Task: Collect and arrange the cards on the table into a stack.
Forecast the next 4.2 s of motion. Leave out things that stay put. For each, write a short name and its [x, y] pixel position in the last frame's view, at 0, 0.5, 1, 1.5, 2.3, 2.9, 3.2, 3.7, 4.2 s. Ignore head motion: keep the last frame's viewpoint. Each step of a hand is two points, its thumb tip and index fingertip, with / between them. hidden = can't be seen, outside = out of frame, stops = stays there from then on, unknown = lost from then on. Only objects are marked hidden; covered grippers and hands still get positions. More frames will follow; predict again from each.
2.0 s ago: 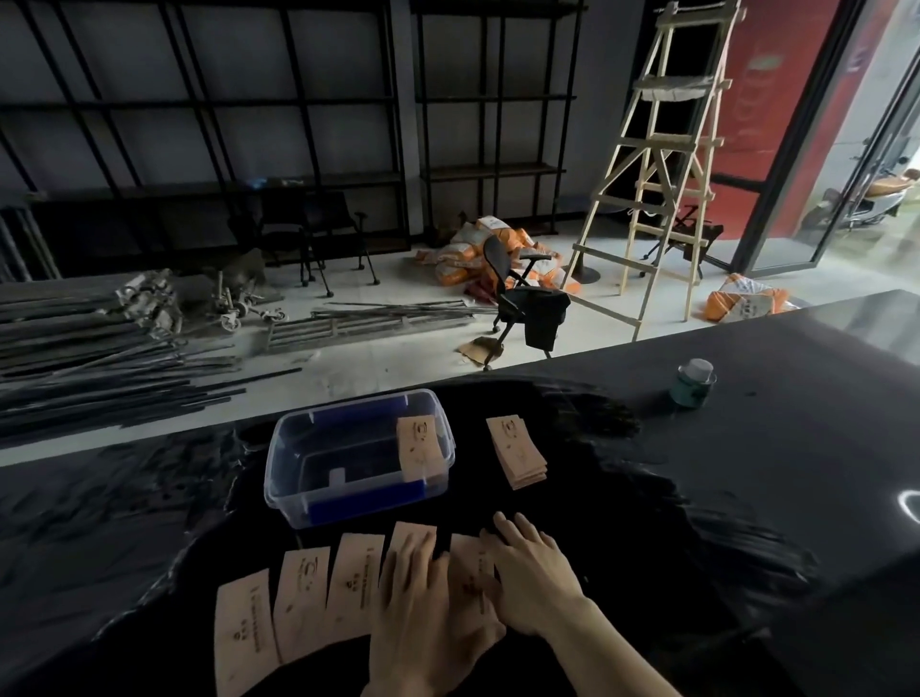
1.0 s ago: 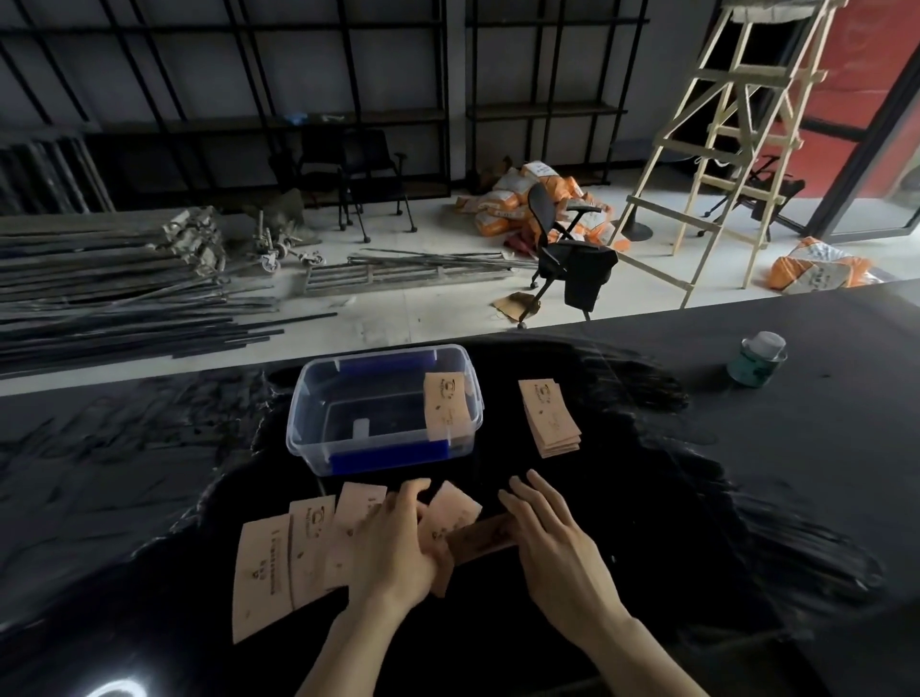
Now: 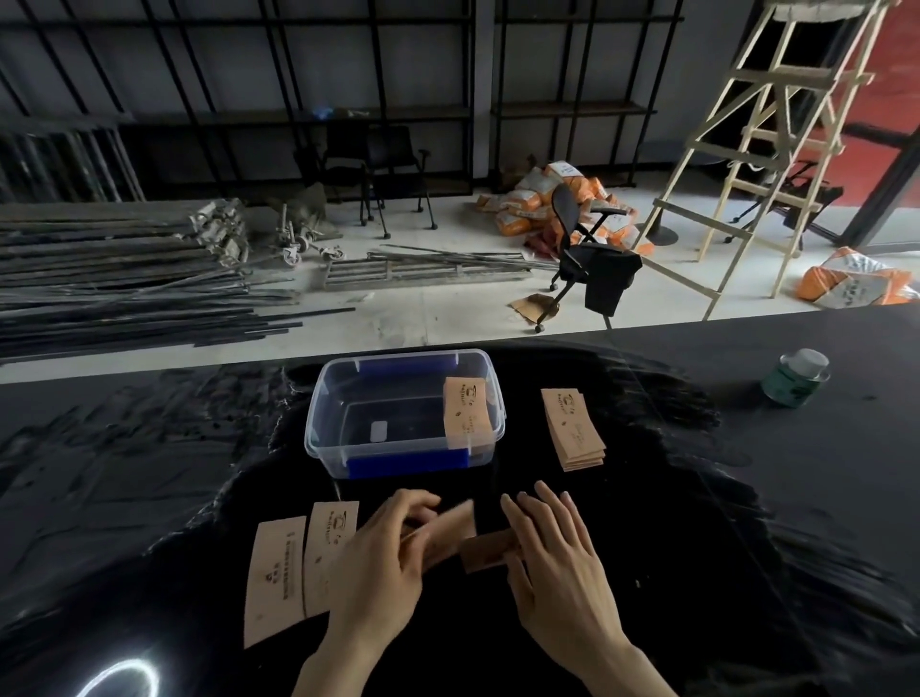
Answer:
brown paper card: [492, 549] [484, 544] [477, 542] [476, 539] [472, 526] [442, 538] [444, 546] [456, 529] [456, 526]
brown paper card: [328, 553] [328, 553] [340, 538] [407, 558] hidden hidden hidden hidden hidden
brown paper card: [275, 579] [275, 579] [275, 579] [275, 579] [275, 579] [304, 527] [438, 515] hidden hidden
left hand: [429, 536]/[438, 501] [416, 517]/[407, 491] [348, 541]/[321, 511] [396, 565]/[401, 513] [474, 543]/[489, 505] [307, 569]/[292, 510] [406, 515]/[430, 489] [450, 542]/[449, 475] [454, 549]/[467, 494]
right hand: [514, 556]/[509, 499] [504, 554]/[502, 497] [497, 548]/[494, 500] [495, 547]/[495, 493] [491, 547]/[485, 489] [463, 547]/[457, 505] [467, 543]/[475, 478] [468, 547]/[477, 495] [471, 549]/[463, 501]

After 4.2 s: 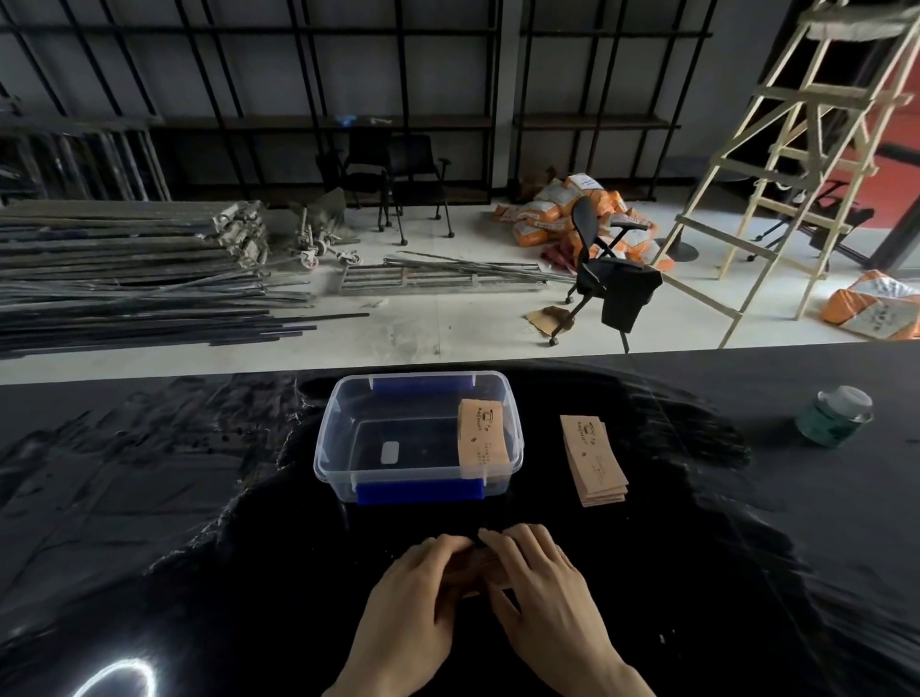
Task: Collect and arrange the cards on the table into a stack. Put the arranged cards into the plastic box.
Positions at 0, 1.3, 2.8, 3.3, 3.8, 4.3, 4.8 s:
stack of brown paper cards: [592, 460] [594, 449] hidden hidden [461, 537] [407, 556] [419, 544]
left hand: [468, 589]/[484, 530] [586, 459]/[562, 450] unknown
right hand: [485, 590]/[478, 536] [601, 451]/[602, 447] unknown

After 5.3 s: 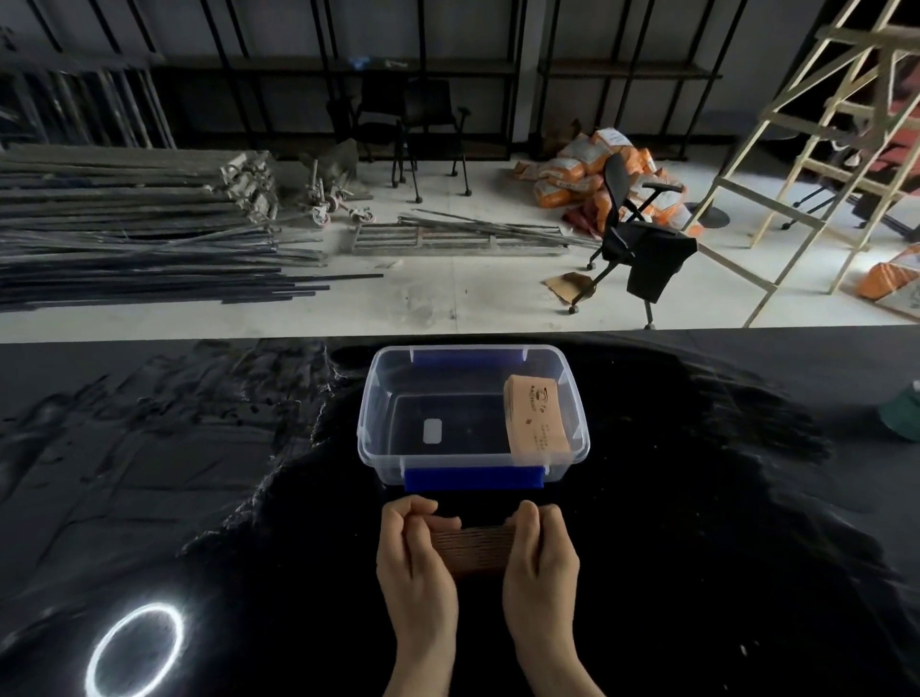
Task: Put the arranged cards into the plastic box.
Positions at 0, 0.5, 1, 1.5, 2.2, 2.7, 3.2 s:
stack of brown paper cards: [473, 549] [477, 559] [500, 540] [482, 472] [414, 434] [471, 437] [485, 464]
left hand: [409, 527]/[436, 517] [438, 508]/[451, 496] [526, 564]/[507, 497] [476, 477]/[464, 450] [413, 419]/[392, 407] [478, 428]/[449, 422] [492, 463]/[447, 444]
right hand: [529, 508]/[512, 532] [540, 504]/[515, 529] [543, 459]/[533, 479] [475, 507]/[495, 454] [466, 526]/[474, 457] [638, 438]/[651, 401] [615, 476]/[642, 431]

